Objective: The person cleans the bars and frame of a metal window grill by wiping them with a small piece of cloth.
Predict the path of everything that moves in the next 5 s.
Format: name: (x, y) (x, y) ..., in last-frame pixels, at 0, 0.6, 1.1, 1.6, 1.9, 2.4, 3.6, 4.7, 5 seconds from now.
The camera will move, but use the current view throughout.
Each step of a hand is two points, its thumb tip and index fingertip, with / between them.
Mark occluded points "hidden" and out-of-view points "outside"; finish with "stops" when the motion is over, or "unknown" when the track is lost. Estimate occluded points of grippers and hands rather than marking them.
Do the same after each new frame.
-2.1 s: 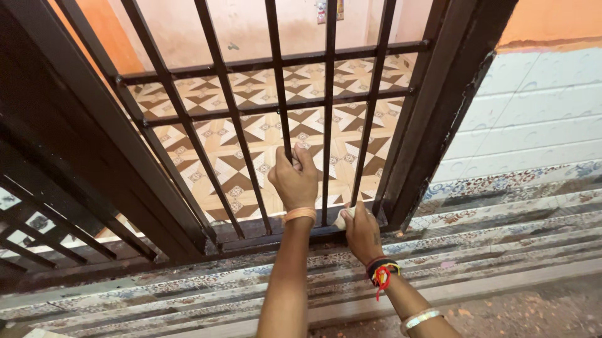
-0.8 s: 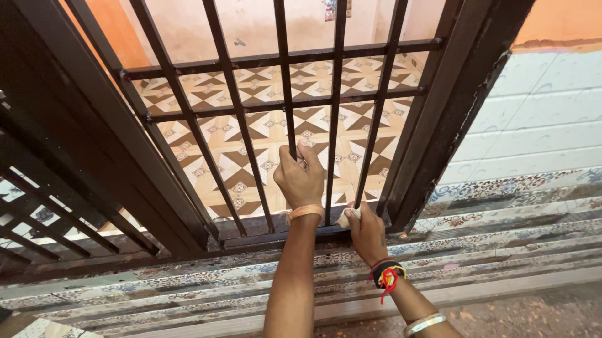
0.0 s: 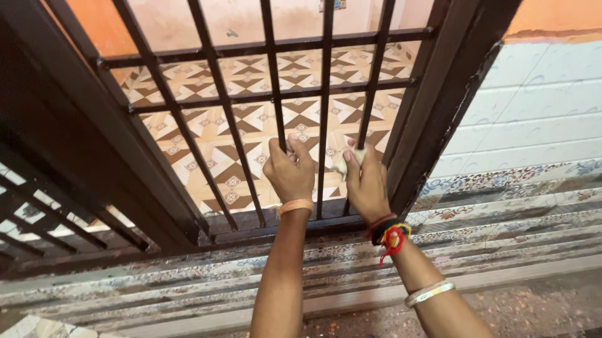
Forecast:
small off-white cloth: (346, 161) (341, 196) (351, 138) (348, 143) (349, 167) (343, 177) (350, 150) (351, 142) (348, 179)
right hand: (347, 149)/(350, 141) (341, 185)/(342, 180) (352, 122)/(356, 122) (350, 132)/(355, 132) (345, 158)/(351, 158) (344, 167)/(350, 167) (350, 133)/(355, 139) (353, 127)/(354, 133) (349, 171)/(353, 169)

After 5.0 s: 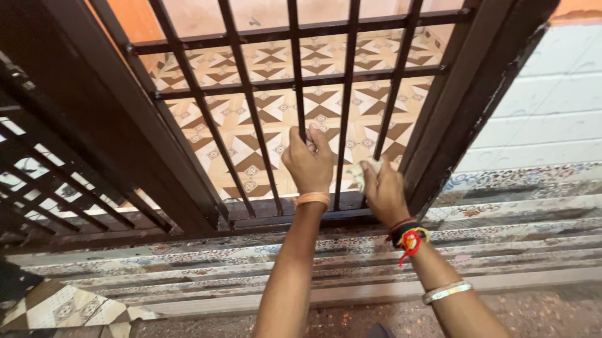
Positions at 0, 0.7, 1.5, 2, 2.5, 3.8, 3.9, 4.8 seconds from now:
small off-white cloth: (363, 172) (355, 204) (306, 211) (304, 124) (300, 198) (295, 172) (291, 144) (300, 178)
left hand: (313, 126)/(313, 138) (314, 133)/(307, 137) (315, 210)/(307, 208) (312, 110)/(307, 115) (316, 192)/(316, 197) (316, 163)/(304, 164) (312, 137)/(297, 136) (318, 169)/(304, 164)
right hand: (365, 163)/(369, 162) (360, 203)/(362, 193) (366, 199)/(370, 176) (436, 28)/(426, 60) (429, 48)/(430, 54) (425, 52)/(429, 60) (427, 52)/(428, 59) (430, 53)/(433, 56)

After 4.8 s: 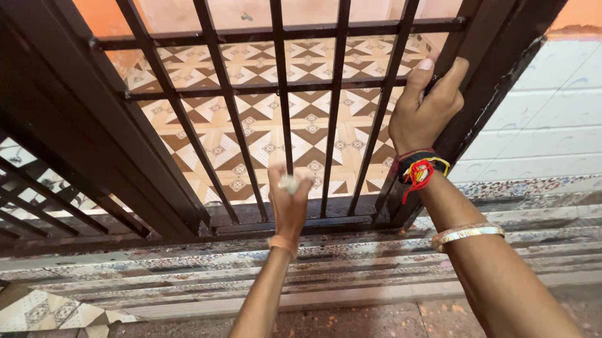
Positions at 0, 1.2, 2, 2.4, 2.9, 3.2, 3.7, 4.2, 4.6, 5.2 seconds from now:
small off-white cloth: (289, 184) (291, 171) (295, 204) (281, 127) (285, 191) (287, 205) (288, 209) (285, 216) (243, 192) (248, 158)
left hand: (308, 175)/(293, 169) (304, 164)/(288, 147) (277, 185)/(289, 190) (298, 102)/(302, 116) (304, 180)/(308, 196) (302, 196)/(304, 208) (302, 200)/(293, 202) (283, 215)/(283, 208) (262, 189)/(239, 195) (262, 165)/(256, 170)

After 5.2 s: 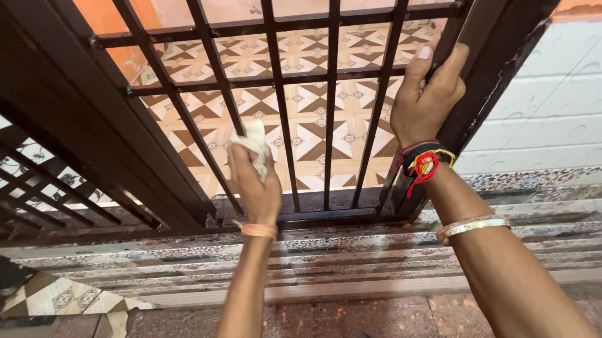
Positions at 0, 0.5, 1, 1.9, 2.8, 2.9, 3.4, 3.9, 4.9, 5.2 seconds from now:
small off-white cloth: (252, 146) (272, 190) (259, 150) (249, 118) (275, 199) (270, 181) (267, 169) (264, 177) (277, 200) (255, 120)
left hand: (266, 153)/(260, 158) (261, 188)/(270, 195) (251, 145)/(257, 149) (239, 103)/(245, 115) (271, 200)/(267, 188) (266, 179)/(263, 169) (258, 162)/(264, 166) (263, 170)/(263, 172) (273, 198)/(266, 197) (246, 119)/(253, 121)
right hand: (426, 45)/(428, 48) (431, 39)/(433, 45) (429, 41)/(432, 44) (427, 44)/(431, 46) (427, 44)/(439, 39) (428, 43)/(436, 38) (430, 45)/(433, 46) (430, 43)/(435, 42) (430, 45)/(434, 49) (432, 43)/(435, 53)

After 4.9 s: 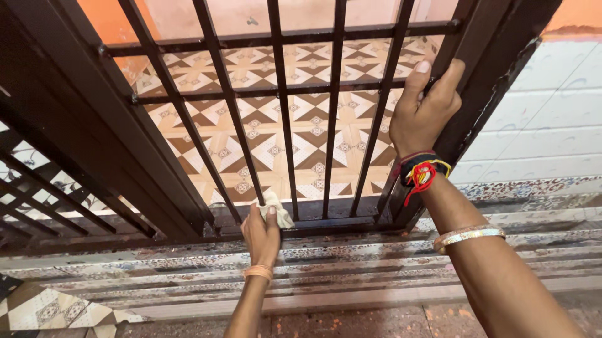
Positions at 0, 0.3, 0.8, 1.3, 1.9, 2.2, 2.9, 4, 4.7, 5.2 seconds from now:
small off-white cloth: (276, 209) (256, 130) (272, 202) (187, 166) (207, 179) (227, 205) (216, 195) (219, 201) (201, 157) (232, 208)
left hand: (272, 207)/(264, 206) (247, 129)/(253, 131) (265, 197)/(268, 201) (174, 182)/(190, 169) (199, 177)/(213, 171) (219, 203)/(231, 204) (230, 189)/(223, 195) (233, 195)/(225, 202) (223, 146)/(216, 150) (239, 217)/(231, 201)

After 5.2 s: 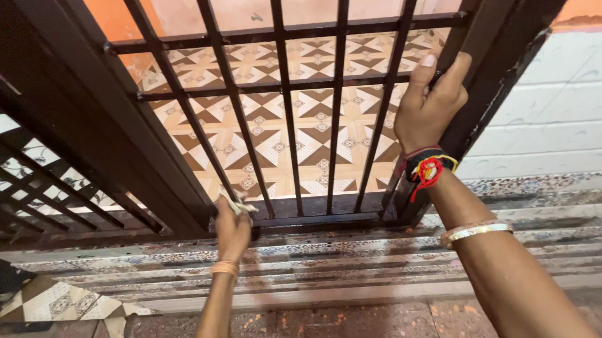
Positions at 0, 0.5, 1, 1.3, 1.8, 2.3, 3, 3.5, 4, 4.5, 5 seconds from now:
small off-white cloth: (237, 203) (211, 161) (235, 211) (231, 182) (236, 203) (242, 209) (219, 163) (237, 206) (211, 154) (232, 197) (216, 167)
left hand: (244, 212)/(236, 196) (222, 147)/(208, 151) (248, 205)/(239, 209) (244, 172)/(236, 170) (248, 185)/(253, 197) (248, 210)/(238, 189) (219, 143)/(221, 155) (244, 194)/(240, 204) (223, 136)/(217, 138) (235, 179)/(236, 189) (225, 147)/(228, 159)

